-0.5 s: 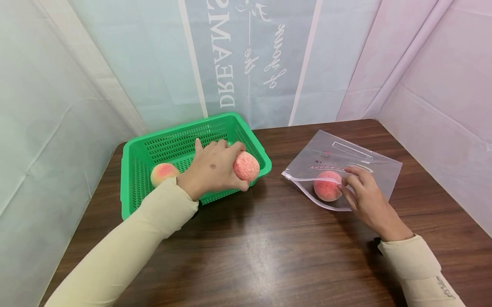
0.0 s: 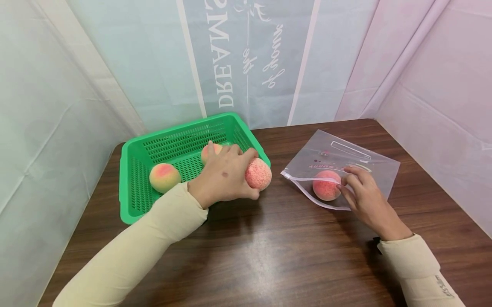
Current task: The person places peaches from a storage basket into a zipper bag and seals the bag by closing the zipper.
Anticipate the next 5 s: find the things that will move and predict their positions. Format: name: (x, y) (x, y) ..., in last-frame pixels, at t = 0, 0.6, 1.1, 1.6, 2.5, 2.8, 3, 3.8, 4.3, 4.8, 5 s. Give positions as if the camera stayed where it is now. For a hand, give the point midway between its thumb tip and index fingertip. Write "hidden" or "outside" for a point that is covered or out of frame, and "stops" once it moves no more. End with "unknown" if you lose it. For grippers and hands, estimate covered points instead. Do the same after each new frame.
speckled pink peach: (258, 175) (271, 184) (281, 190) (288, 196) (302, 199) (306, 199) (307, 200) (313, 200) (317, 200) (320, 199) (321, 199)
left hand: (259, 177) (273, 186) (283, 194) (291, 197) (307, 201) (311, 202) (313, 202) (318, 198) (321, 198) (324, 196) (325, 196)

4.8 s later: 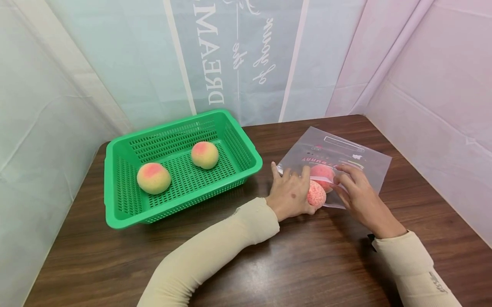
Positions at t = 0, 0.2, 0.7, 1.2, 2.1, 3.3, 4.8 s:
speckled pink peach: (313, 195) (314, 195) (317, 192) (319, 189) (320, 187) stops
speckled pink peach: (321, 179) (321, 178) (323, 174) (324, 171) (326, 168) stops
left hand: (317, 192) (318, 193) (319, 187) (321, 184) (322, 184) (323, 182) (309, 197)

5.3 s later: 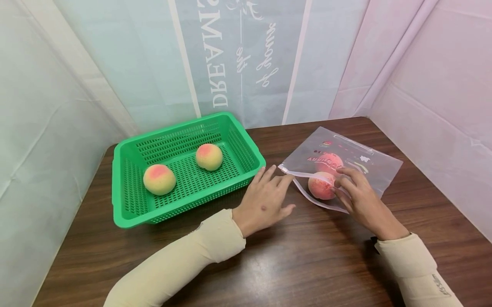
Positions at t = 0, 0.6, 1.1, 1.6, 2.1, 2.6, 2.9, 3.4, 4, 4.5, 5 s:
left hand: (298, 192) (286, 185) (268, 174) (249, 163) (237, 161) (229, 161) (223, 159) (216, 156) stops

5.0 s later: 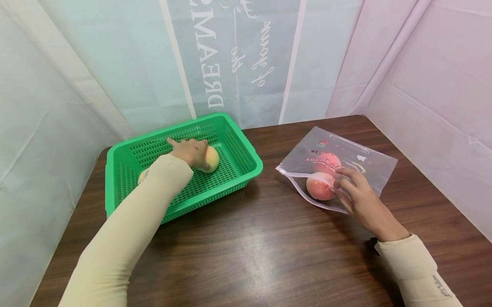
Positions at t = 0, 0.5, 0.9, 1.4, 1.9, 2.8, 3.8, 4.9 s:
yellow peach with pink blush: (207, 159) (206, 159) (207, 161) (211, 152) (217, 147) (238, 146) (269, 165) (295, 198)
left hand: (209, 156) (211, 156) (212, 157) (214, 150) (219, 143) (241, 145) (273, 166) (299, 198)

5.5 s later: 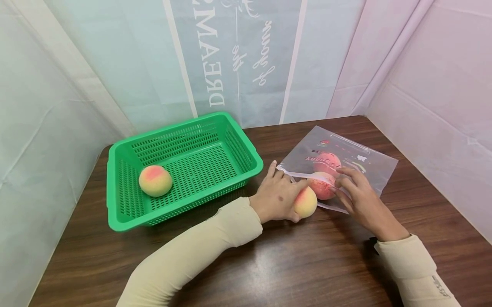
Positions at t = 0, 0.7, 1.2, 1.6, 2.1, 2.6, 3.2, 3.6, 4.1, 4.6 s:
speckled pink peach: (322, 185) (322, 185) (328, 179) (329, 178) (331, 177) (334, 177) (338, 177) (339, 176) stops
yellow peach with pink blush: (303, 201) (312, 201) (315, 196) (313, 189) (310, 183) (311, 181) stops
speckled pink peach: (327, 165) (327, 165) (329, 161) (328, 159) (330, 158) (332, 157) stops
left hand: (310, 201) (319, 201) (317, 198) (312, 193) (312, 185) (312, 184) (314, 181) (316, 180) (311, 186) (308, 202)

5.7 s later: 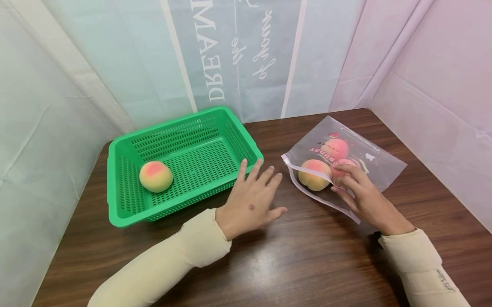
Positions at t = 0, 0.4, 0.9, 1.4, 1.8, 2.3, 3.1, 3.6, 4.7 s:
left hand: (288, 193) (272, 191) (249, 192) (217, 189) (192, 182) (173, 177) (164, 177) (161, 174) (161, 174)

